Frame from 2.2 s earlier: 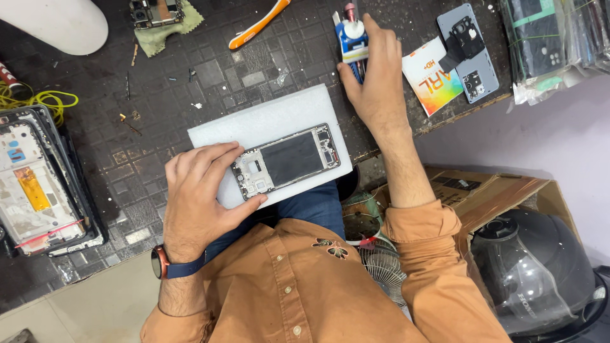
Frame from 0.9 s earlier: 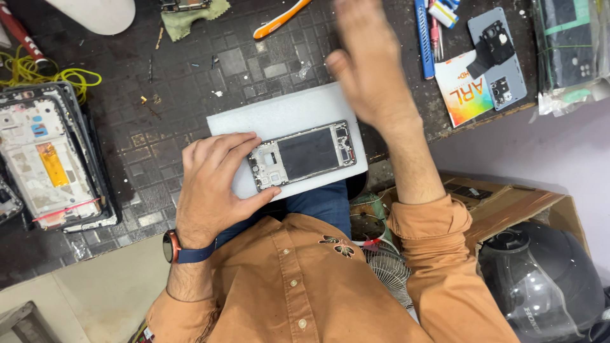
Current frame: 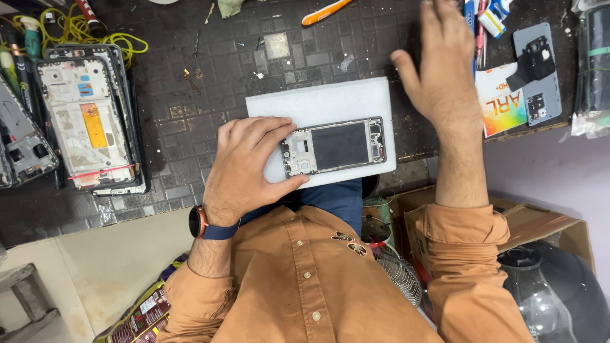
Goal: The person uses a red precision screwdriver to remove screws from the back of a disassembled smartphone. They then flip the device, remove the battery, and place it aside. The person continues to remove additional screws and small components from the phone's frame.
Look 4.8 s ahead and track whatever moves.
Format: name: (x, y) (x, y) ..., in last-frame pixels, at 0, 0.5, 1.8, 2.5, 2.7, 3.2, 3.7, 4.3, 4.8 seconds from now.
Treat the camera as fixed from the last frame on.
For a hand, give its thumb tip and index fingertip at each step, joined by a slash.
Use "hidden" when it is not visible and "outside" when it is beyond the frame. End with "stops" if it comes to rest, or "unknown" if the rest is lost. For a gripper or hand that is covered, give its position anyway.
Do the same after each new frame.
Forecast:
smartphone frame with black center: (334, 147) (331, 143) (463, 121) (341, 124) (338, 126) (333, 133) (335, 135) stops
white foam pad: (321, 135) (321, 135) (315, 108) (328, 124) stops
left hand: (303, 179)/(290, 127) (305, 176)/(284, 112) (269, 158)/(271, 128) (292, 183)/(290, 159) (295, 183)/(288, 162) (308, 175)/(278, 118) (310, 171)/(283, 123) (288, 159)/(256, 115) (206, 99)/(194, 81)
right hand: (396, 54)/(429, 3) (347, 169)/(366, 83) (441, 161)/(492, 123) (356, 156)/(350, 95) (352, 156)/(345, 99) (350, 164)/(344, 106) (347, 163)/(345, 111) (354, 142)/(358, 107) (351, 139)/(357, 109)

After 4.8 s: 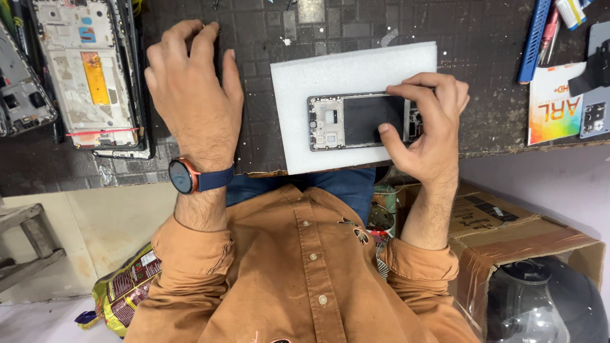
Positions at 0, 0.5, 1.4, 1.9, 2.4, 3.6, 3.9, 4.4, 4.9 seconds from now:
small flex cable with gold tip: hidden hidden (338, 166) (341, 177) (356, 142) (355, 140) stops
left hand: (223, 56)/(212, 31) (209, 49)/(203, 27) (328, 159)/(312, 152) (330, 181)/(316, 170) (333, 152)/(330, 135) (335, 160)/(348, 144) (335, 159)/(347, 144) (332, 158)/(343, 142) (331, 156)/(341, 140)
right hand: (380, 127)/(394, 93) (384, 122)/(402, 93) (329, 176)/(348, 171) (348, 177)/(355, 175) (370, 150)/(371, 146) (365, 147)/(367, 141) (366, 152)/(364, 144) (365, 154)/(361, 147) (365, 156)/(357, 148)

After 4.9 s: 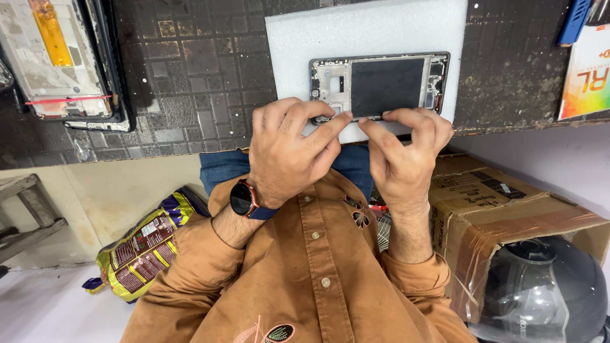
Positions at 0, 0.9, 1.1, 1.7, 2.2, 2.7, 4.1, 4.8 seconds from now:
smartphone frame with black center: (379, 88) (379, 88) (379, 88) (379, 88) (379, 88) (379, 88) (381, 90) (399, 112)
left hand: (335, 133)/(346, 116) (334, 128)/(338, 116) (335, 128)/(335, 115) (335, 128)/(342, 112) (346, 127)/(342, 117) (349, 126)/(343, 121) outside (375, 143)/(372, 129)
right hand: (373, 132)/(365, 123) (377, 131)/(365, 123) (377, 131)/(366, 122) (378, 130)/(367, 122) (376, 129)/(372, 124) (376, 126)/(387, 114) (379, 120)/(386, 120) (443, 121)/(448, 112)

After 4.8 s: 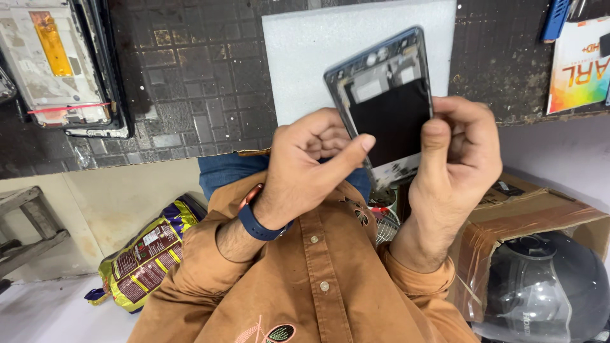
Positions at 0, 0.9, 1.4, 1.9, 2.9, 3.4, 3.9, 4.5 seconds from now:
smartphone frame with black center: (386, 110) (389, 140) (380, 144) (355, 134) (325, 120) (345, 124) (361, 116) (359, 118)
left hand: (366, 142)/(362, 128) (342, 148)/(351, 124) (343, 152)/(350, 120) (332, 135)/(333, 113) (307, 118)/(300, 95) (314, 130)/(319, 98) (314, 135)/(323, 102) (317, 133)/(320, 107)
right hand: (429, 117)/(434, 109) (405, 178)/(427, 153) (399, 183)/(423, 155) (384, 176)/(408, 148) (380, 188)/(385, 171) (370, 190)/(388, 159) (374, 185)/(396, 156) (373, 184)/(394, 156)

